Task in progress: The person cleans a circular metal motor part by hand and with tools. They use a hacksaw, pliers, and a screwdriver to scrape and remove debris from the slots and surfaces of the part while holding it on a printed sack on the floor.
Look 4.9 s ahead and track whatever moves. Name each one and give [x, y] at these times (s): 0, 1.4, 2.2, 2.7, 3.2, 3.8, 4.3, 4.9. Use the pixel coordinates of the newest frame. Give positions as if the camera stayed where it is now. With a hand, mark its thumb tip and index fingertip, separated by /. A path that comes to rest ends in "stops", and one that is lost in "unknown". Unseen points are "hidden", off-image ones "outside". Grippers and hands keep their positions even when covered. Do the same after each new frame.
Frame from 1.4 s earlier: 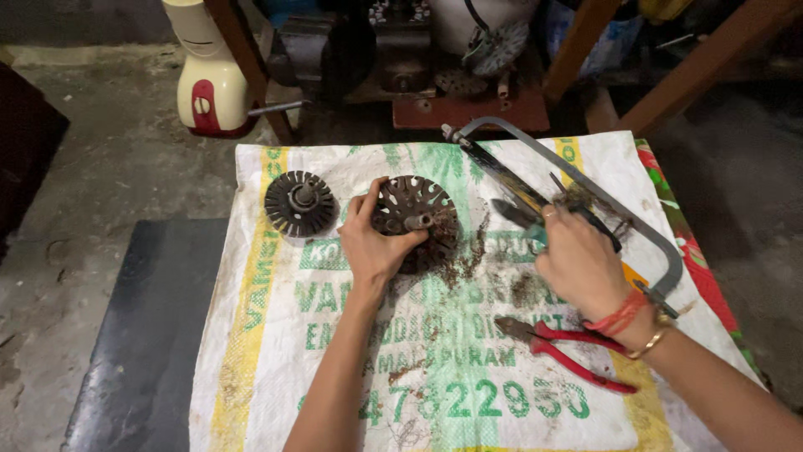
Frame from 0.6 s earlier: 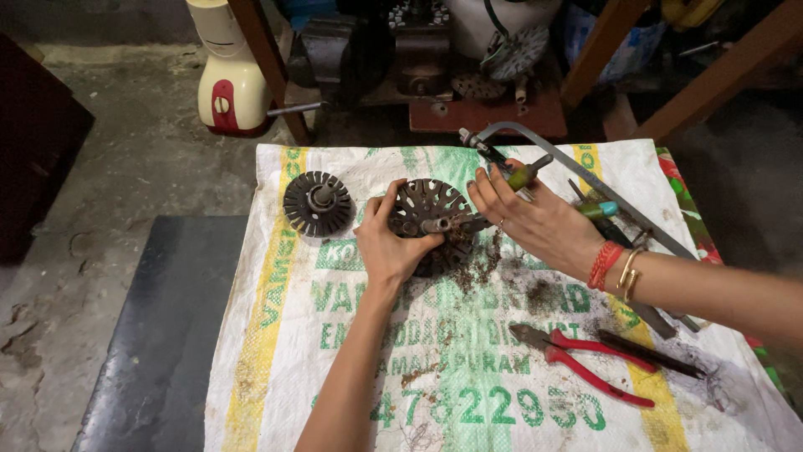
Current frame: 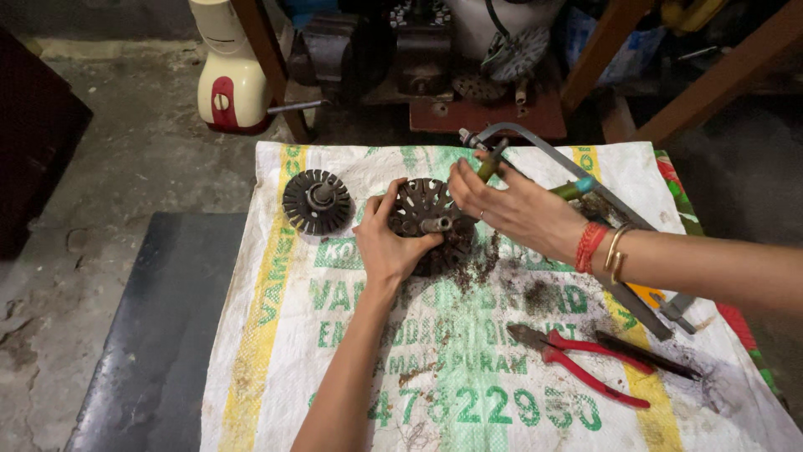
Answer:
green-handled cutting pliers: [502, 198] [529, 242] [477, 272] [507, 291] [517, 204] [496, 202] [500, 207] [506, 181]
right hand: [506, 209]/[450, 187] [517, 252]/[514, 253] [492, 257]/[491, 252] [511, 341]/[488, 298] [523, 206]/[467, 184] [520, 210]/[443, 204] [521, 206]/[469, 189] [498, 182]/[517, 172]

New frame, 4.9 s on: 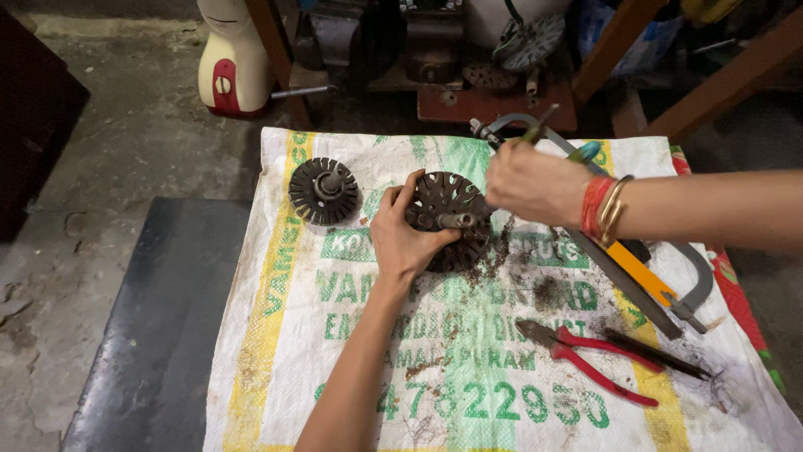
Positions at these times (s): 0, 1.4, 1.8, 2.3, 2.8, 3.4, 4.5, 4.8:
green-handled cutting pliers: [521, 173] [489, 277] [484, 263] [507, 270] [565, 202] [517, 172] [512, 193] [507, 192]
right hand: [512, 174]/[532, 164] [496, 278]/[478, 265] [502, 256]/[499, 236] [516, 276]/[485, 246] [593, 226]/[571, 167] [537, 175]/[476, 150] [542, 186]/[465, 194] [541, 192]/[471, 200]

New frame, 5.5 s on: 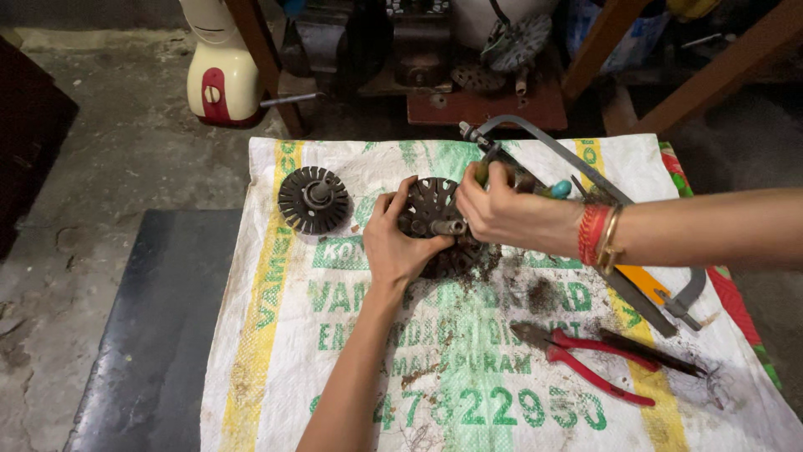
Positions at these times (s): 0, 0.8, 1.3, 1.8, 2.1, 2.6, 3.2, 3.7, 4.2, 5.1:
green-handled cutting pliers: [501, 198] [532, 230] [508, 274] [475, 280] [462, 279] [527, 287] [519, 179] [504, 176] [514, 182] [526, 252]
right hand: [494, 198]/[493, 170] [542, 241]/[543, 239] [521, 295]/[499, 289] [483, 297]/[465, 278] [474, 282]/[463, 256] [518, 332]/[487, 286] [524, 175]/[478, 157] [505, 189]/[448, 177] [499, 179]/[508, 155] [528, 265]/[526, 267]

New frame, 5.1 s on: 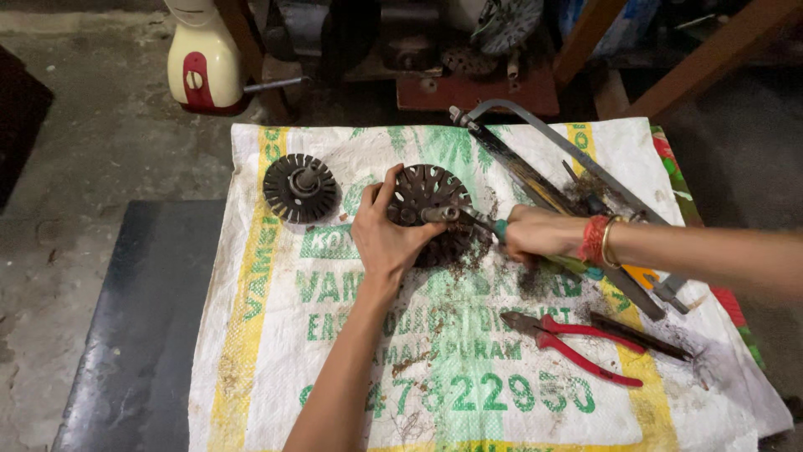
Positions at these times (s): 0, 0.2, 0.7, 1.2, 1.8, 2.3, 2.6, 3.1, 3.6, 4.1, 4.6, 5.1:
green-handled cutting pliers: [517, 239] [507, 253] [466, 268] [463, 267] [538, 189] [504, 197] [505, 200] [510, 197] [512, 188] [521, 202] [523, 237] [487, 263]
right hand: [519, 252]/[517, 253] [508, 271]/[498, 264] [474, 267]/[461, 254] [474, 260]/[462, 241] [558, 186]/[522, 143] [507, 200]/[463, 177] [483, 200]/[493, 164] [488, 210]/[481, 153] [495, 180]/[507, 150] [546, 215]/[550, 204] [526, 257]/[512, 249] [487, 276]/[485, 276]

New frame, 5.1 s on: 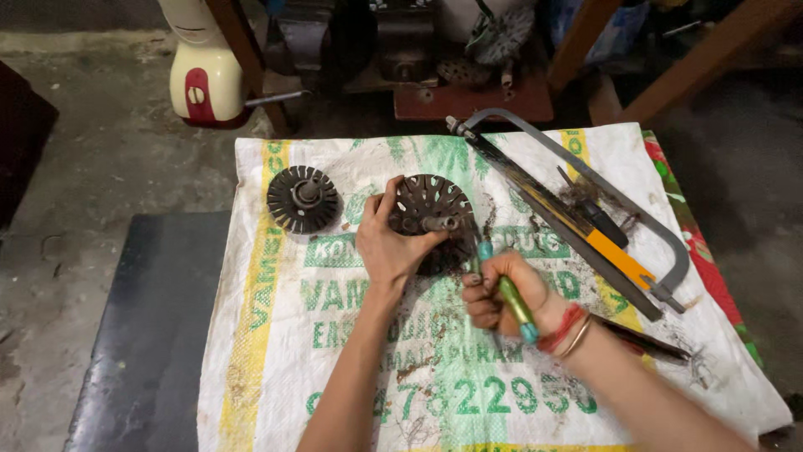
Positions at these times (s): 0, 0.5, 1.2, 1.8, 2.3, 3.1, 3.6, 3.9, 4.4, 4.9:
green-handled cutting pliers: [487, 269] [471, 268] [543, 232] [523, 199] [519, 191] [492, 279] [513, 311] [554, 243] [521, 222] [513, 259]
right hand: [486, 281]/[485, 281] [495, 267]/[480, 262] [566, 248]/[551, 196] [518, 198]/[485, 171] [505, 195]/[500, 163] [497, 288]/[481, 283] [502, 340]/[484, 321] [561, 270]/[566, 213] [532, 243]/[522, 187] [519, 266]/[526, 271]

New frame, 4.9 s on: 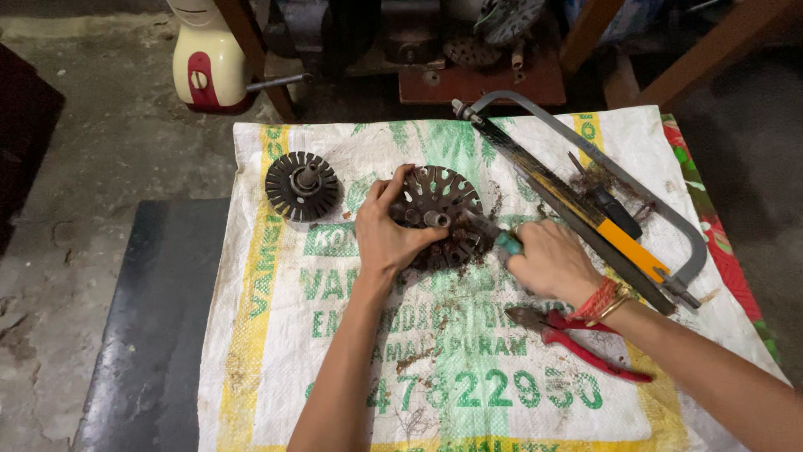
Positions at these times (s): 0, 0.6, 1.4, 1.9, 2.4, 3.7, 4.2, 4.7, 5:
large slotted metal motor stator with shaft: [437, 216] [438, 216] [445, 226] [446, 224] [445, 225] [450, 229] stops
green-handled cutting pliers: [517, 249] [505, 266] [535, 285] [584, 202] [532, 213] [539, 243] [525, 270] [538, 241] [540, 274]
left hand: [443, 232]/[409, 167] [451, 233]/[406, 167] [446, 236]/[425, 169] [449, 227]/[424, 168] [447, 228]/[427, 166] [453, 237]/[434, 172] [449, 235]/[429, 173] [448, 232]/[426, 172] [452, 236]/[433, 175]
right hand: [523, 255]/[531, 260] [507, 268]/[498, 267] [535, 311]/[540, 309] [595, 214]/[585, 164] [556, 219]/[529, 167] [556, 267]/[565, 252] [525, 290]/[533, 289] [557, 231]/[550, 216] [544, 303]/[544, 292]

